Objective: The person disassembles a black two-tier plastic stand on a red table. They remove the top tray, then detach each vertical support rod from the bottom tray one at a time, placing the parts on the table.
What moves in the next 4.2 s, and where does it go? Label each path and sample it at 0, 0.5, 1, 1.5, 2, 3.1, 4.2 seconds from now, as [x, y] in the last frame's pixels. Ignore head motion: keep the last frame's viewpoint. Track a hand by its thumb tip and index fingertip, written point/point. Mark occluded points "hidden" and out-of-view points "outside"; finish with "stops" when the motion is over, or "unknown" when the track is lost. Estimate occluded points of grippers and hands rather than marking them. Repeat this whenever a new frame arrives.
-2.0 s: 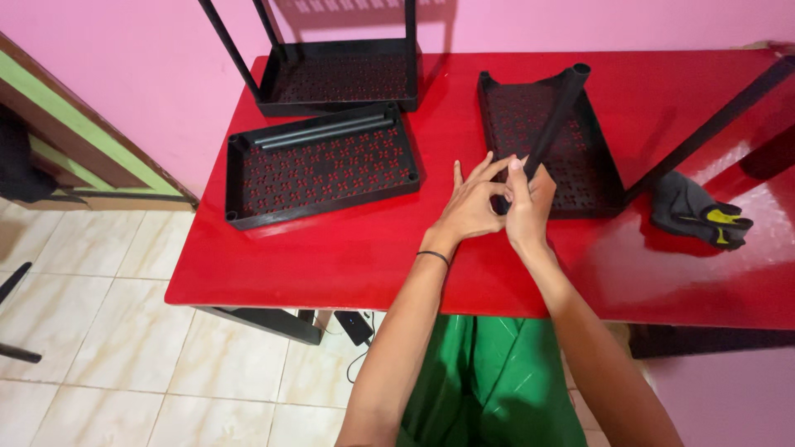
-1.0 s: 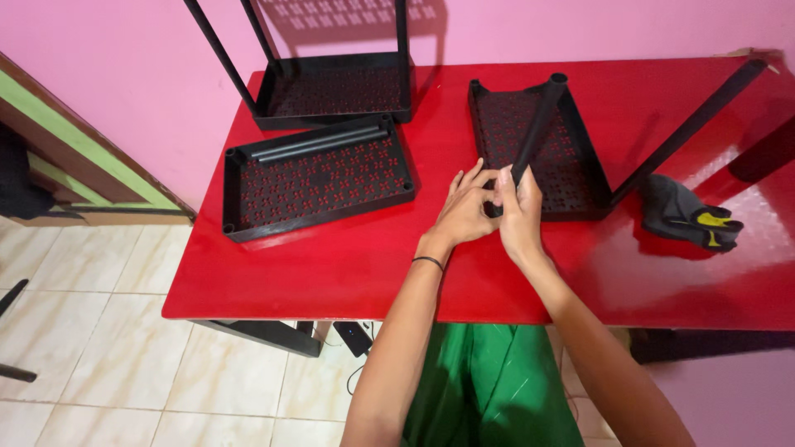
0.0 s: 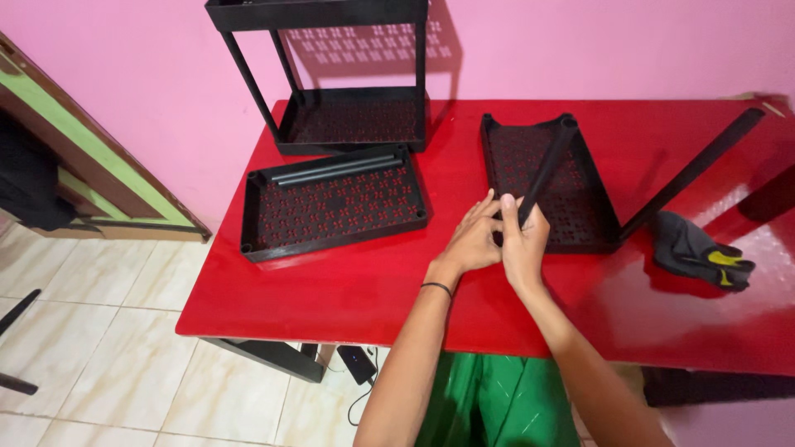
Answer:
left hand: [501, 251]/[508, 235] [521, 255]/[515, 237] [505, 251]/[508, 236] [515, 254]/[507, 242] [504, 250]/[503, 237] stops
right hand: [509, 194]/[508, 215] [495, 207]/[516, 231] [510, 197]/[508, 216] [490, 210]/[511, 232] [509, 202]/[502, 208] [502, 195]/[508, 212] [494, 194]/[508, 220]

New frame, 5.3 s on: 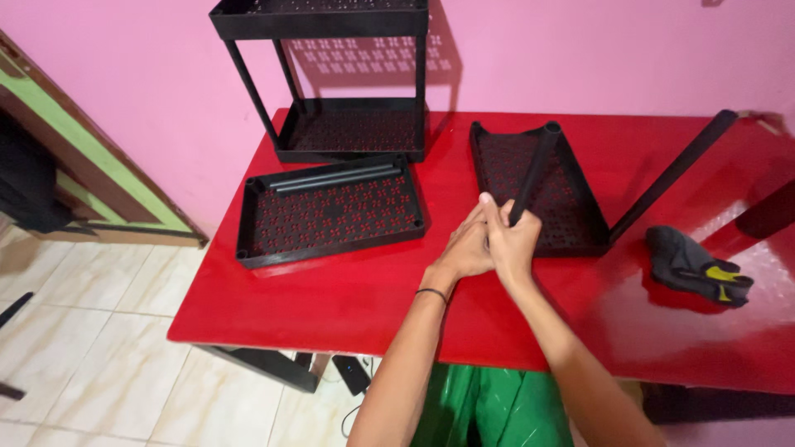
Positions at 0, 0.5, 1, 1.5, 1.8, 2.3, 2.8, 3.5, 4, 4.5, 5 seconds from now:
black plastic support rod: [528, 184] [531, 174] [533, 177] [536, 175] [533, 180] [536, 173] [534, 173] [536, 175] [536, 173] [576, 152] [441, 159]
left hand: [507, 255]/[507, 230] [511, 255]/[507, 241] [499, 253]/[503, 235] [507, 254]/[510, 231] [499, 256]/[507, 239] [511, 257]/[504, 245] [512, 257]/[508, 247] [507, 255]/[504, 244] [512, 257]/[509, 234] [516, 258]/[511, 244] [502, 278]/[481, 231]
right hand: [488, 200]/[505, 230] [492, 208]/[496, 226] [488, 200]/[503, 232] [504, 210]/[505, 212] [490, 197]/[506, 228] [496, 209]/[495, 225] [495, 207]/[499, 232] [489, 204]/[493, 229] [498, 217]/[495, 219] [530, 193]/[536, 214] [459, 194]/[455, 195]

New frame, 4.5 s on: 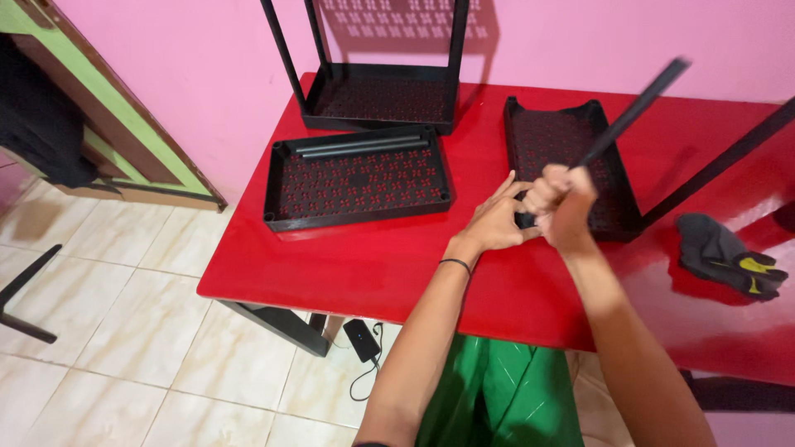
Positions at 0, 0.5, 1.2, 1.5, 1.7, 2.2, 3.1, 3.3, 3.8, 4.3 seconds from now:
black plastic support rod: [611, 133] [469, 133] [353, 173] [360, 159] stops
black plastic support rod: [723, 160] [723, 160] [723, 160] [723, 160] [723, 160] [630, 211] [556, 167] stops
black perforated tray with curved notch: [570, 168] [570, 168] [570, 168] [570, 168] [565, 167] [576, 189] [577, 182] [576, 182] [578, 178] [588, 183]
left hand: [541, 235]/[536, 222] [526, 255]/[508, 206] [361, 235]/[343, 210] [364, 239]/[349, 212] [397, 246]/[393, 223] [512, 276]/[512, 229] [528, 247]/[515, 212] [525, 244]/[514, 213] [526, 240]/[513, 212] [525, 232]/[521, 203]
right hand: [565, 168]/[569, 191] [491, 166]/[486, 167] [354, 192]/[349, 166] [422, 223]/[419, 202] [513, 225]/[518, 210] [535, 273]/[522, 239] [529, 242]/[524, 220] [526, 239]/[523, 218] [531, 238]/[526, 212] [538, 237]/[543, 203]

